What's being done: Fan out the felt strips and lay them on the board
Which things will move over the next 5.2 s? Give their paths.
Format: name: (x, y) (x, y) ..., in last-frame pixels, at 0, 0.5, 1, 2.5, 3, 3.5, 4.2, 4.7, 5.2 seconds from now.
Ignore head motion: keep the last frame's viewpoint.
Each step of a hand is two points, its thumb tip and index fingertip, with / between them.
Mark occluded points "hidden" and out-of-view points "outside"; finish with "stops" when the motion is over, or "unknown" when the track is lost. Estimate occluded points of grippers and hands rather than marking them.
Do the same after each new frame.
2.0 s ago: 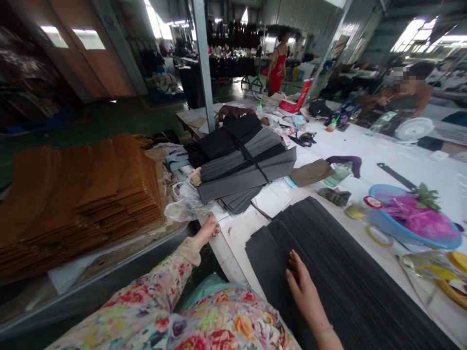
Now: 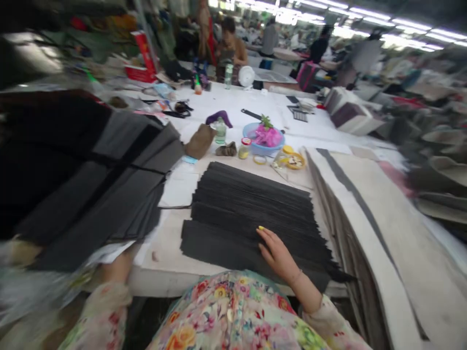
bundle of dark grey felt strips: (255, 255) (249, 255) (248, 253) (260, 262) (261, 246) (259, 234) (259, 240) (256, 241) (238, 245)
right hand: (266, 247)/(260, 232) (365, 275)/(363, 267) (352, 267)/(342, 258) unknown

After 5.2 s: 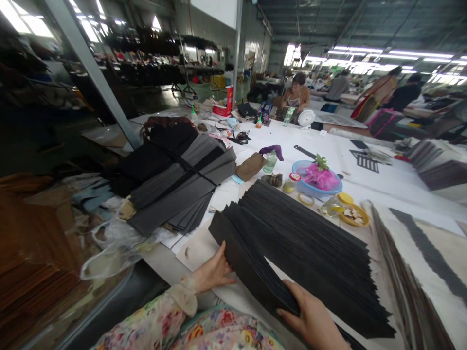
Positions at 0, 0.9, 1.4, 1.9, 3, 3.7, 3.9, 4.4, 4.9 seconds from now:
bundle of dark grey felt strips: (264, 282) (263, 274) (266, 287) (266, 292) (253, 276) (254, 277) (254, 277) (253, 277) (253, 285)
left hand: (226, 244)/(242, 260) (248, 242)/(241, 226) (233, 243)/(235, 238) (236, 251)/(230, 241) (212, 236)/(215, 234) (218, 238)/(217, 240) (217, 237)/(216, 239) (222, 238)/(221, 233) (227, 266)/(230, 255)
right hand: (284, 311)/(281, 283) (287, 300)/(275, 294) (305, 327)/(283, 303) unknown

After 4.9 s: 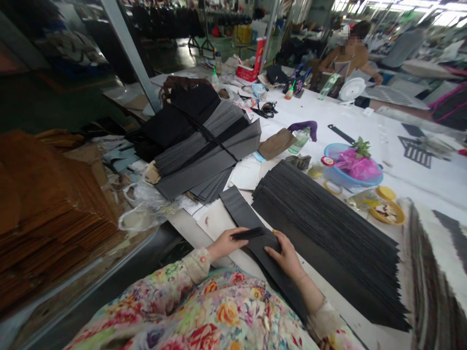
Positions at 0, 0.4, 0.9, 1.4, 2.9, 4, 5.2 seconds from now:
bundle of dark grey felt strips: (271, 261) (267, 253) (268, 253) (267, 250) (264, 246) stops
left hand: (248, 241)/(250, 231) (243, 227)/(242, 220) (235, 217)/(236, 211) (237, 211)/(236, 212) (233, 203)/(230, 200) (229, 196)/(228, 195) (229, 197)/(232, 198)

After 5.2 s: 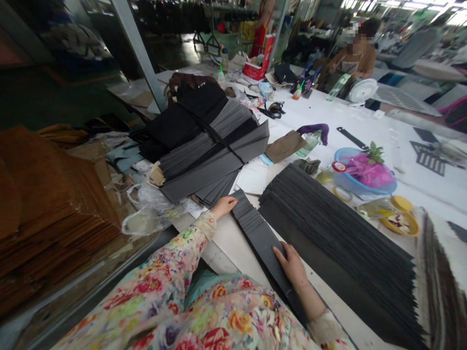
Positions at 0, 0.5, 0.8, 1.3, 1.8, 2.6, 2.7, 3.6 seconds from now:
left hand: (236, 202)/(239, 203) (238, 204)/(237, 204) (240, 203)/(238, 204) (244, 204)/(241, 207) (244, 208)/(243, 210) (242, 207)/(239, 204) (242, 206)/(239, 204) (238, 202)/(235, 197)

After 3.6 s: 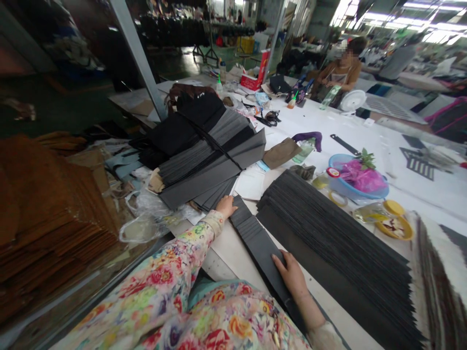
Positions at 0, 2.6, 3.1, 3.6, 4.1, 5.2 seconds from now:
bundle of dark grey felt strips: (267, 257) outside hidden outside outside outside
left hand: (236, 208)/(234, 203) (389, 319)/(372, 301) outside outside outside outside
right hand: (275, 257)/(277, 252) outside unknown

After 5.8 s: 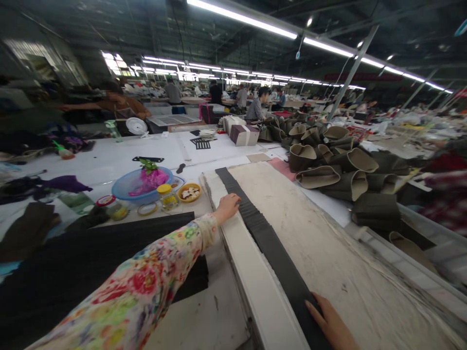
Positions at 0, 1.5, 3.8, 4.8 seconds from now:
bundle of dark grey felt strips: (281, 262) (295, 292) (227, 206) (227, 206)
left hand: (235, 206)/(238, 201) (257, 232)/(256, 231) outside outside
right hand: (308, 304)/(309, 293) (312, 308)/(307, 291) (177, 345)/(182, 320) outside

